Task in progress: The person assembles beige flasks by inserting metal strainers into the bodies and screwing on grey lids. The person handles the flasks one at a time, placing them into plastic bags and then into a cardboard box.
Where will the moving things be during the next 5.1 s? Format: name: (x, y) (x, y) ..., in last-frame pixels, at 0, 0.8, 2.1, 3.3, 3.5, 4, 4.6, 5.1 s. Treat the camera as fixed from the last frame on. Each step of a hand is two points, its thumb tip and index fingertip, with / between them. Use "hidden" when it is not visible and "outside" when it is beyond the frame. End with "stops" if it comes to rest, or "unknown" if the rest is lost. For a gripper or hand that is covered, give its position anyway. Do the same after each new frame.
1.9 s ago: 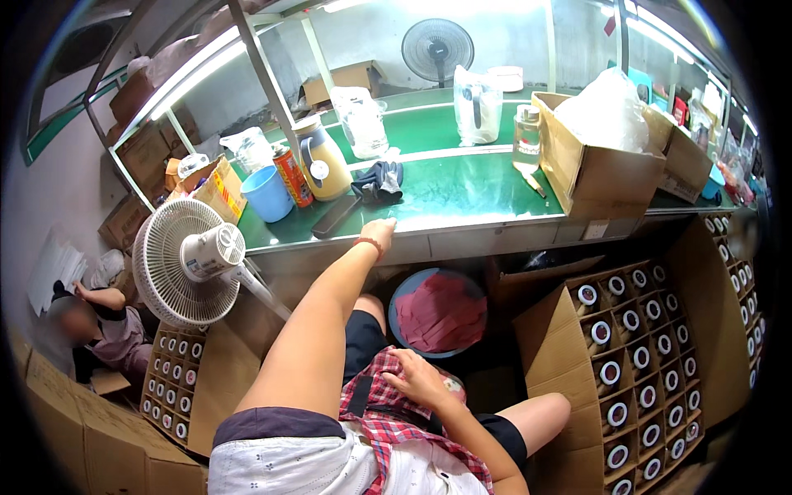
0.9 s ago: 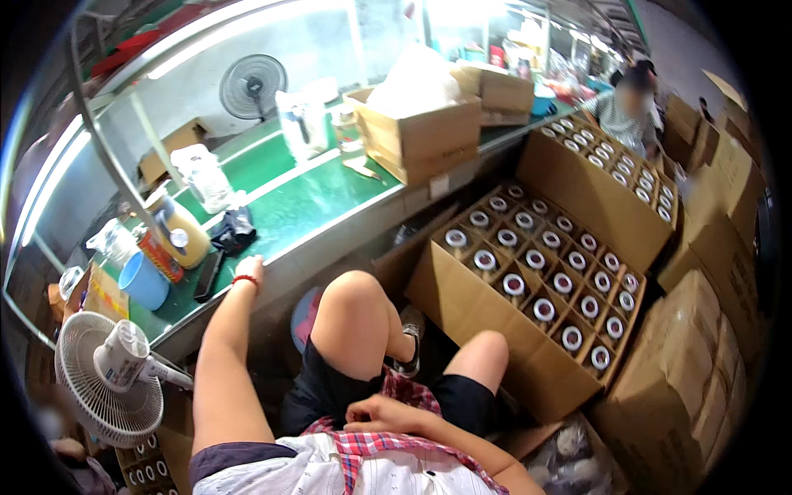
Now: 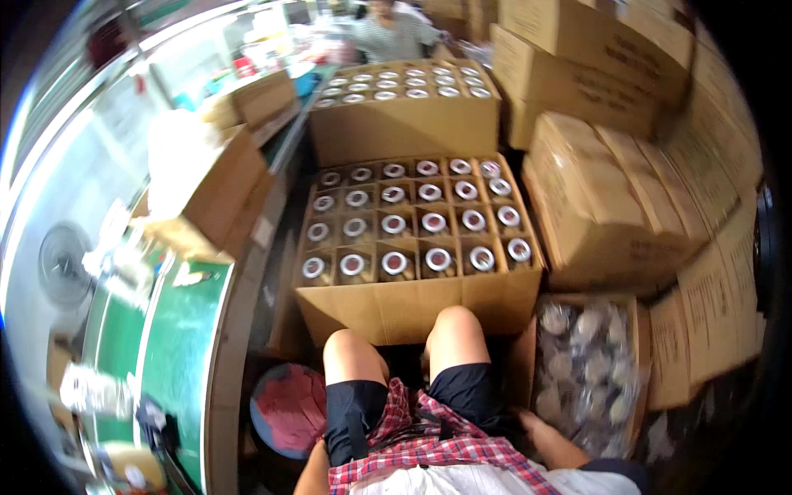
left hand: (370, 422)/(356, 410) (371, 407)/(365, 404) (309, 323)/(311, 324) (290, 276)/(287, 277) (432, 314)/(424, 315) (464, 334)/(458, 340) (464, 333)/(459, 336) (464, 335)/(462, 335)
right hand: (510, 407)/(506, 410) (501, 440)/(497, 444) (510, 387)/(508, 386) (539, 257)/(542, 255) (510, 179)/(515, 176) (515, 167)/(512, 167) (500, 178)/(508, 171) (509, 182)/(510, 179)

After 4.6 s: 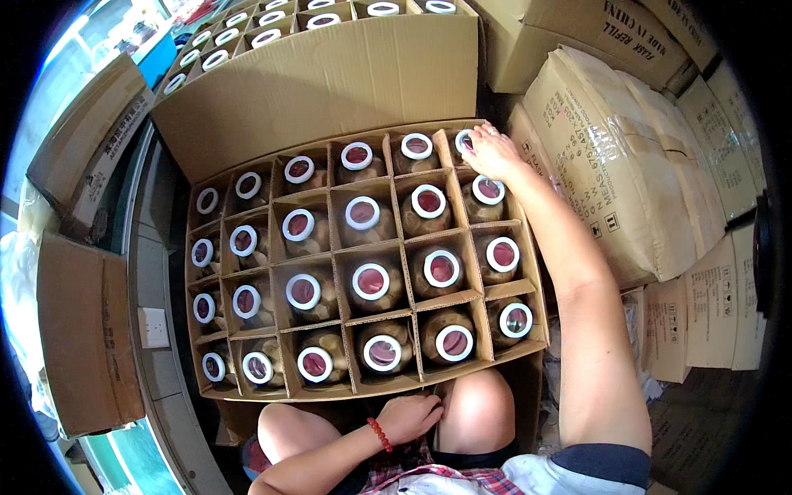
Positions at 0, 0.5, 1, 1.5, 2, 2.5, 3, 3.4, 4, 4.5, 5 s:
large bunch of clear plastic bags: (585, 380) (585, 380) (585, 380) (585, 380) (585, 380) (585, 380) (558, 478) (563, 448) (577, 439) (600, 436) (593, 425)
left hand: (443, 412)/(436, 406) (443, 414)/(438, 405) (443, 414)/(437, 404) (421, 377)/(419, 382) (320, 348)/(338, 369) (309, 343)/(331, 344) (345, 359)/(362, 367) (350, 405)/(353, 411) (335, 434)/(332, 430) (354, 433)/(354, 431) (537, 430)/(558, 390)
right hand: (467, 149)/(476, 134) (481, 153)/(480, 146) (491, 166)/(479, 151) (599, 337)/(599, 319) (534, 476)/(547, 466) (536, 438)/(544, 428) (545, 483)/(552, 480) (572, 443)/(579, 438) (597, 419)/(620, 404) (592, 427)/(594, 426) (587, 416)/(598, 410)

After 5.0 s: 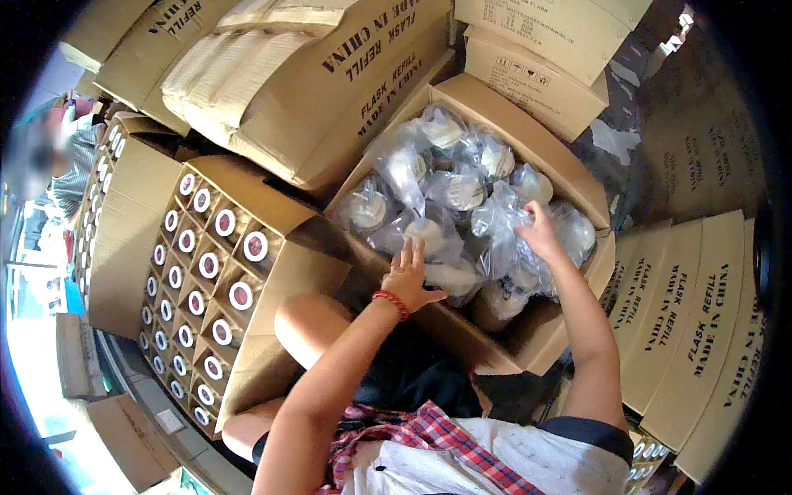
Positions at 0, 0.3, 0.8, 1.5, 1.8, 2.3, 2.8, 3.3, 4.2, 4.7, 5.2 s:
large bunch of clear plastic bags: (517, 233) (498, 226) (470, 204) (460, 194) (425, 207) (301, 218) (255, 219) (276, 199) (251, 185) stops
small bunch of clear plastic bags: hidden hidden hidden hidden hidden (401, 121) (401, 121) (401, 121) (463, 147) (524, 253) (424, 337)
left hand: (442, 292)/(420, 241) (425, 272)/(416, 254) (376, 212)/(380, 210) (385, 213)/(385, 213) (384, 190)/(386, 187) (298, 264)/(216, 218) (252, 211)/(227, 191) (261, 171)/(252, 158) (174, 276)/(183, 272) (307, 306)/(312, 292) (393, 353)/(404, 340)
right hand: (517, 228)/(523, 212) (489, 226)/(480, 183) (474, 177)/(467, 172) (438, 162)/(441, 152) (416, 212)/(403, 183) (250, 189)/(242, 170) (204, 174)/(209, 171) (285, 216)/(281, 199) (481, 193)/(497, 172) (559, 273)/(558, 268) (516, 262)/(526, 216)

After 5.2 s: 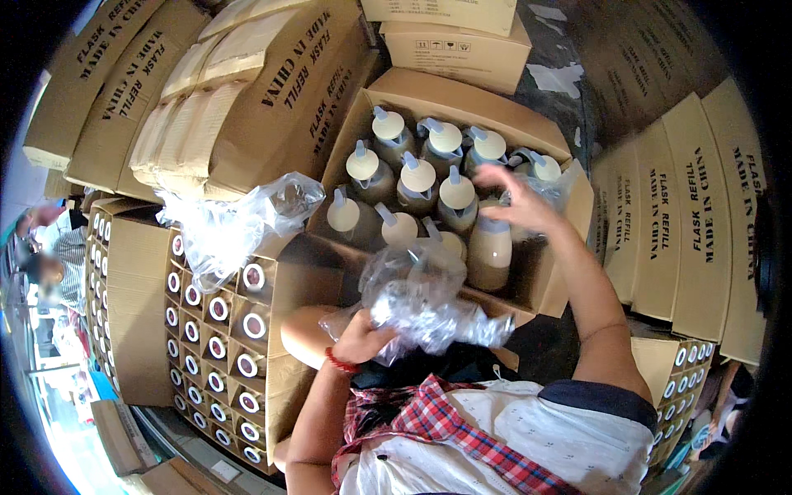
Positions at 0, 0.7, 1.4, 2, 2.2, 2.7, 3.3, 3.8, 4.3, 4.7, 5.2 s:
beige flask body with grey handle: (540, 216) (540, 216) (540, 216) (540, 216) (540, 216) (517, 224) (530, 225) (529, 287) (313, 488) (330, 462) (321, 418)
round grey screw lid: hidden hidden hidden hidden hidden hidden hidden hidden (257, 482) (270, 445) (258, 395)
large bunch of clear plastic bags: (233, 225) (233, 225) (231, 205) (228, 220) stops
small bunch of clear plastic bags: (418, 303) (308, 293) (240, 217) hidden hidden hidden hidden hidden hidden hidden hidden
left hand: (401, 331)/(406, 317) (291, 270)/(282, 248) (232, 203)/(230, 191) (215, 224)/(204, 218) (168, 287)/(173, 269) unknown
right hand: (486, 213)/(480, 169) (296, 248)/(279, 198) (241, 201)/(242, 199) (501, 237)/(520, 207) (518, 209)/(535, 185) (513, 216)/(522, 186) (537, 226)/(554, 194) (588, 242)/(574, 203) (358, 393)/(358, 372) (270, 455)/(265, 439) (230, 379)/(264, 379)

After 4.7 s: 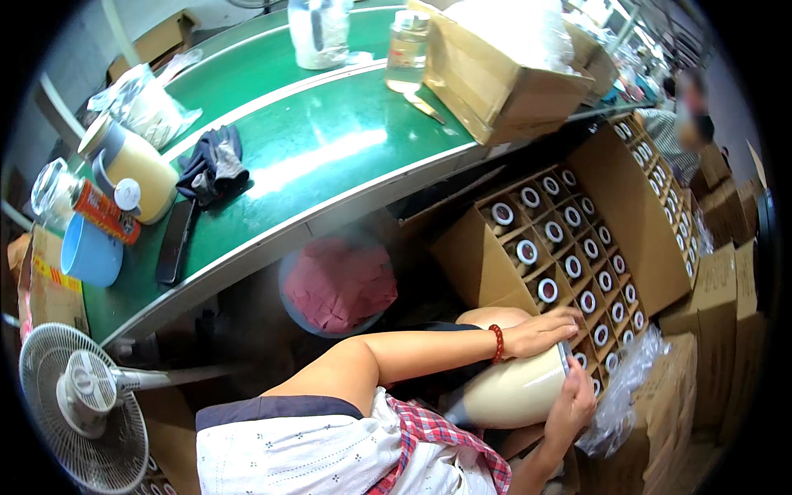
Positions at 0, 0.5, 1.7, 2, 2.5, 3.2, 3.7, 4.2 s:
beige flask body with grey handle: (510, 392) (519, 385) (509, 385) (510, 385) (515, 384) (554, 382) (541, 383) (539, 372)
round grey screw lid: (567, 361) (575, 362) (575, 340) (574, 338) (577, 357) (574, 360) (564, 356) (571, 297)
left hand: (571, 331)/(577, 331) (290, 207)/(272, 178) (96, 211)/(97, 201) (419, 250)/(421, 235) (560, 319)/(559, 307) (582, 370)/(604, 348) (577, 345)/(576, 330) (570, 275)/(574, 266)
right hand: (573, 371)/(572, 364) (607, 376)/(578, 384) (585, 347)/(577, 361) (586, 345)/(578, 356) (591, 373)/(578, 375) (589, 328)/(566, 340) (592, 355)/(572, 336) (574, 342)/(565, 336)

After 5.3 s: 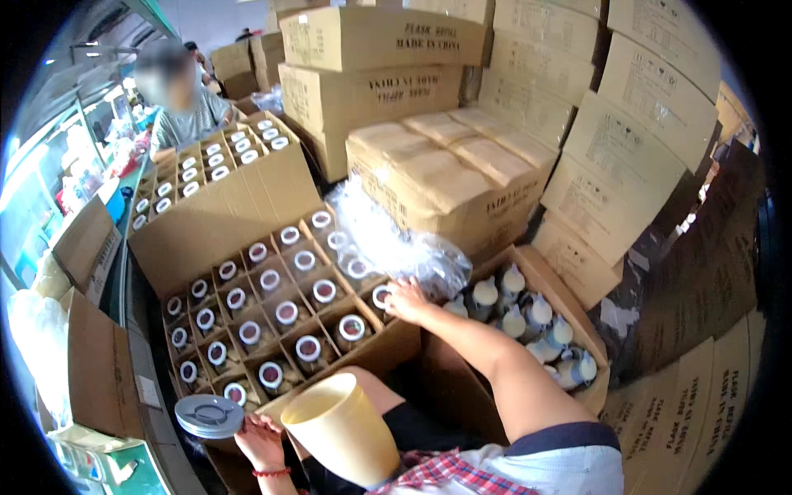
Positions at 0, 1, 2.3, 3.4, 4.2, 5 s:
round grey screw lid: (209, 416) (194, 352) (219, 330) (208, 434) (234, 389) (273, 334)
silver flask liner with white rim: (384, 299) (240, 316) (288, 356) (299, 398) (305, 399) (321, 405)
left hand: (230, 416)/(249, 419) (217, 348)/(245, 328) (241, 331)/(265, 315) (220, 450)/(222, 436) (235, 419)/(229, 404) (242, 358)/(249, 344)
right hand: (389, 311)/(390, 305) (268, 321)/(271, 301) (280, 303)/(289, 320) (340, 409)/(336, 393) (336, 414)/(330, 396) (311, 358)/(293, 331)

